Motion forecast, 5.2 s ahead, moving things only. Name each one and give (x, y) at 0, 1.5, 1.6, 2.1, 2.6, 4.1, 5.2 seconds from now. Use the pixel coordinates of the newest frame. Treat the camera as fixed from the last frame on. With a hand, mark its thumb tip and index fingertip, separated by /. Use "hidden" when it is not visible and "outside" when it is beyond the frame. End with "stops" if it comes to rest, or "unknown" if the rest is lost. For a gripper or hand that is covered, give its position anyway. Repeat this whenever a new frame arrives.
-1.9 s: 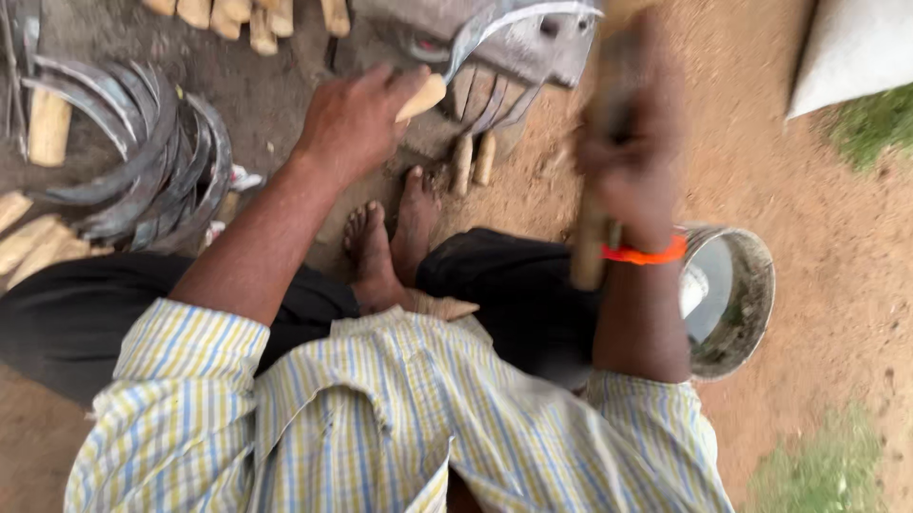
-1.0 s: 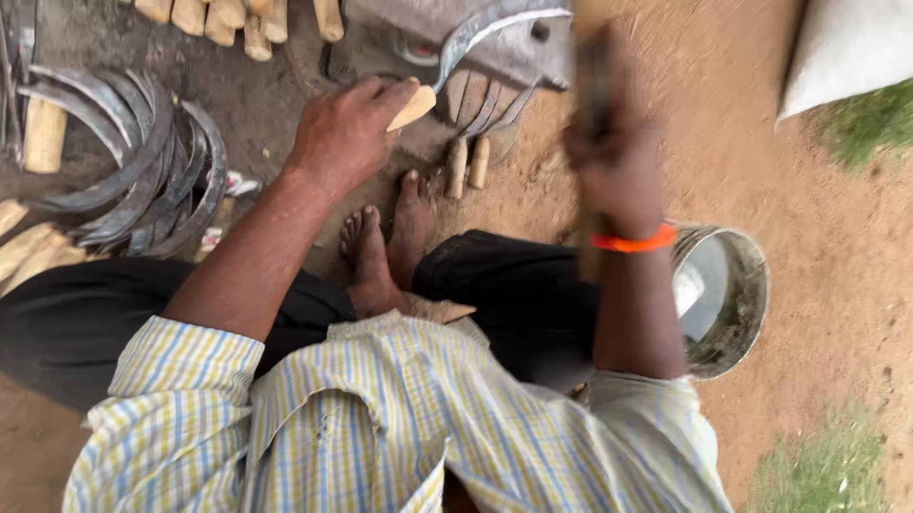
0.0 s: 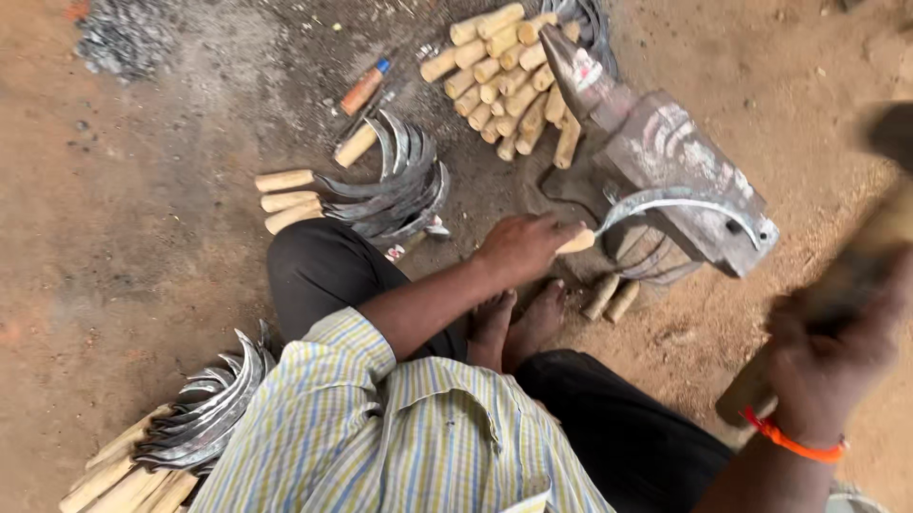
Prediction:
wooden-handled hammer: (853, 271) (782, 286) (739, 263) (772, 292) (780, 287) (851, 283) (723, 245)
wooden-handled sickle: (628, 207) (586, 211) (587, 207) (571, 204) (558, 205) (645, 202) (637, 226)
left hand: (551, 248)/(578, 226) (507, 275)/(533, 238) (508, 275)/(532, 236) (492, 277)/(517, 238) (482, 275)/(503, 239) (591, 233)/(592, 236) (558, 256)/(563, 257)
right hand: (781, 313)/(863, 264) (751, 300)/(832, 275) (724, 296)/(779, 239) (734, 315)/(804, 251) (729, 319)/(806, 268) (770, 306)/(880, 268) (727, 285)/(775, 223)

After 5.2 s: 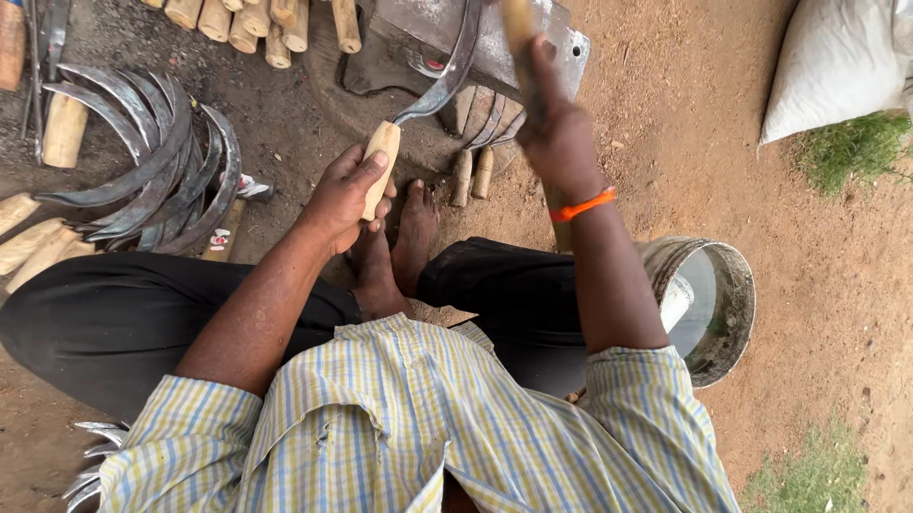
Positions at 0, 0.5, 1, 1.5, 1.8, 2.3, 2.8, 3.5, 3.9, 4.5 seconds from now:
wooden-handled hammer: (529, 71) (560, 73) (594, 93) (579, 91) (554, 113) (539, 121) (552, 83) (539, 109) (517, 108) (563, 107)
wooden-handled sickle: (445, 86) (443, 104) (440, 119) (453, 89) (454, 57) (444, 48) (418, 54) (416, 52) (417, 36) (365, 81)
left hand: (381, 156)/(390, 153) (364, 175)/(374, 174) (359, 182)/(370, 182) (386, 149)/(390, 152) (419, 138)/(402, 104) (395, 146)/(394, 102) (350, 142)/(375, 108) (391, 157)/(375, 104) (393, 166)/(370, 117) (323, 190)/(335, 149)
right hand: (549, 112)/(565, 26) (555, 109)/(576, 27) (582, 117)/(621, 29) (558, 146)/(608, 64) (535, 166)/(567, 91) (527, 168)/(565, 97) (533, 123)/(564, 44) (525, 154)/(561, 79) (503, 162)/(532, 90) (540, 146)/(583, 75)

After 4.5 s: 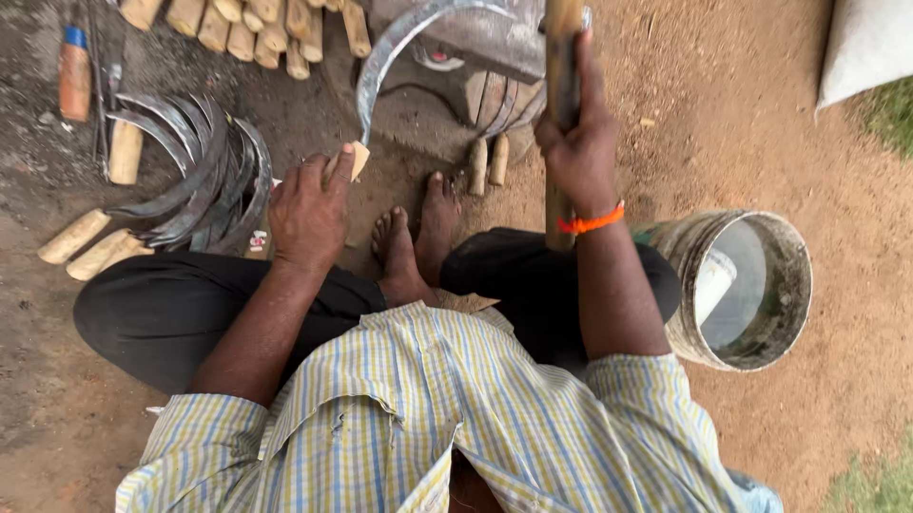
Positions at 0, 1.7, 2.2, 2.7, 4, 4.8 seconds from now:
wooden-handled hammer: (562, 78) (576, 145) stops
wooden-handled sickle: (372, 78) hidden outside hidden hidden hidden
wooden-handled sickle: (171, 201) hidden hidden hidden (178, 198) (63, 187)

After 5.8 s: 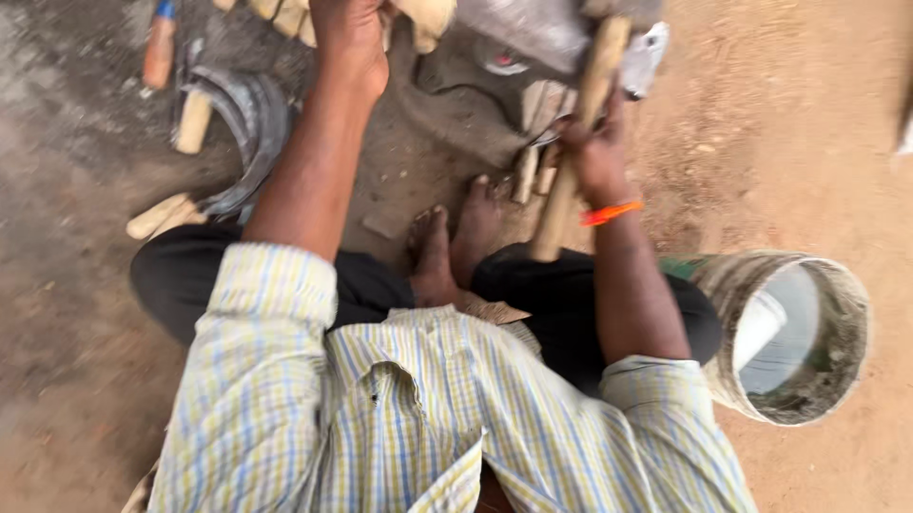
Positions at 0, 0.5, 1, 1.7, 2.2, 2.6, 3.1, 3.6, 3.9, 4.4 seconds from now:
wooden-handled hammer: (589, 107) (594, 70) (542, 74) (579, 73) (604, 66) (586, 82) (589, 103) (757, 105) (849, 46) (729, 21)
wooden-handled sickle: hidden hidden hidden (346, 0) outside outside outside (491, 15) (499, 30) (476, 39)
right hand: (568, 130)/(617, 79) (563, 135)/(612, 54) (552, 136)/(566, 57) (560, 130)/(603, 61) (573, 126)/(625, 51) (583, 148)/(609, 68) (574, 144)/(615, 70) (692, 177)/(829, 90) (742, 102)/outside (662, 95)/outside

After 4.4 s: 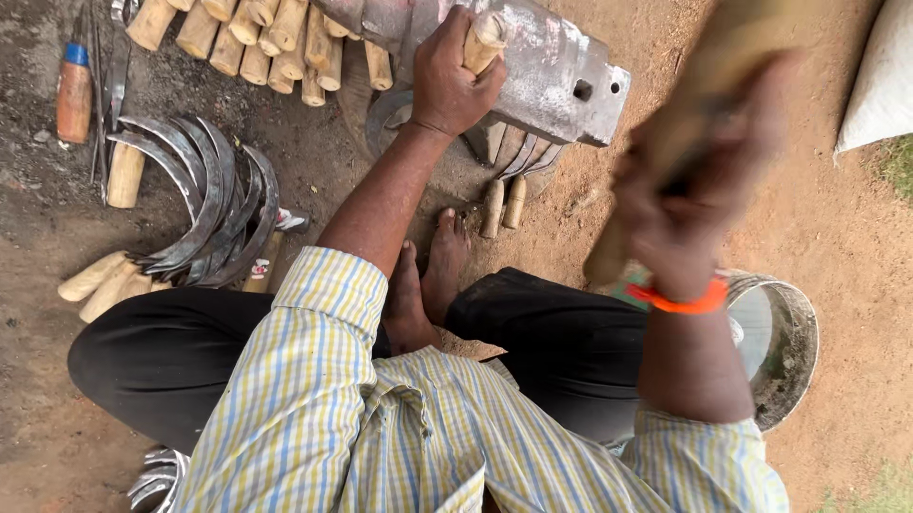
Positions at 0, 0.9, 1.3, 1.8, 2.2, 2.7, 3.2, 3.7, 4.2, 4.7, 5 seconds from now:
wooden-handled hammer: (692, 107) (600, 89) (564, 91) (593, 130) (623, 139) (564, 143) (544, 122) (538, 141) (523, 136) stops
wooden-handled sickle: (435, 83) (434, 80) (434, 78) (449, 122) (461, 115) (465, 116) (459, 117) (399, 203) (405, 216) (405, 113) (405, 56)
left hand: (497, 47)/(485, 34) (497, 45)/(487, 29) (495, 45)/(483, 31) (483, 119)/(469, 101) (481, 118)/(467, 105) (489, 117)/(471, 103) (492, 119)/(474, 114) (451, 140)/(451, 108) (458, 170)/(484, 114) outside (418, 187)/(415, 145)
right hand: (629, 174)/(742, 77) (594, 153)/(642, 56) (573, 158)/(603, 58) (559, 191)/(615, 130) (555, 197)/(632, 168) (538, 189)/(599, 139) (524, 190)/(567, 123) (526, 187)/(556, 127) (514, 187)/(535, 125) stops

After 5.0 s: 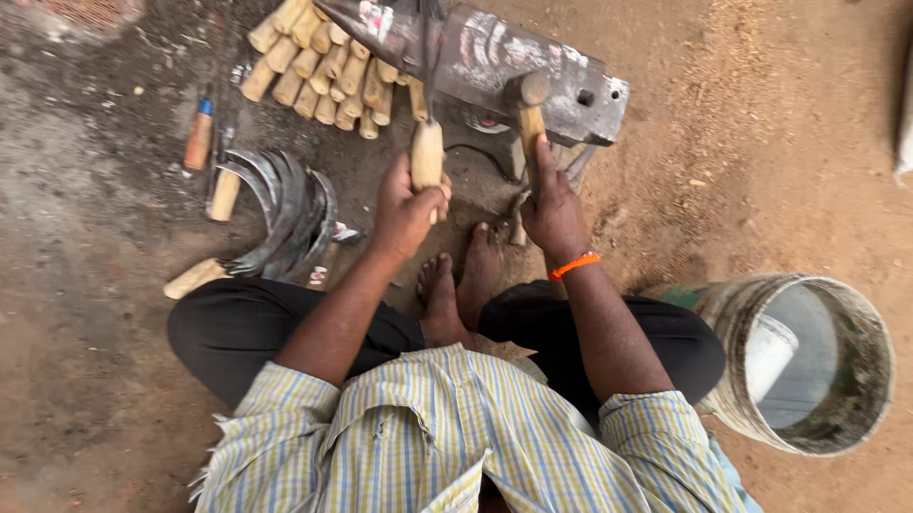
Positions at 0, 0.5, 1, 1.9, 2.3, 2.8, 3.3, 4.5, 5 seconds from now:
wooden-handled hammer: (535, 150) (539, 158) (626, 154) (588, 124) (617, 117) (580, 146) (569, 157) (647, 120) (624, 123)
wooden-handled sickle: (431, 78) (464, 118) (475, 91) (489, 101) (492, 120) (502, 113) (501, 108) (474, 120) (485, 109)
left hand: (443, 184)/(441, 152) (468, 208)/(468, 192) (475, 128)/(485, 136) (480, 154)/(483, 161) (471, 184)/(477, 188) (491, 204)/(471, 178) (483, 201)/(461, 169) (418, 200)/(430, 171) (426, 190)/(440, 162)
right hand: (533, 201)/(545, 137) (533, 201)/(551, 136) (602, 199)/(664, 124) (576, 150)/(627, 96) (600, 136)/(662, 86) (573, 194)/(600, 121) (559, 204)/(588, 131) (615, 144)/(680, 68) (611, 148)/(653, 69)

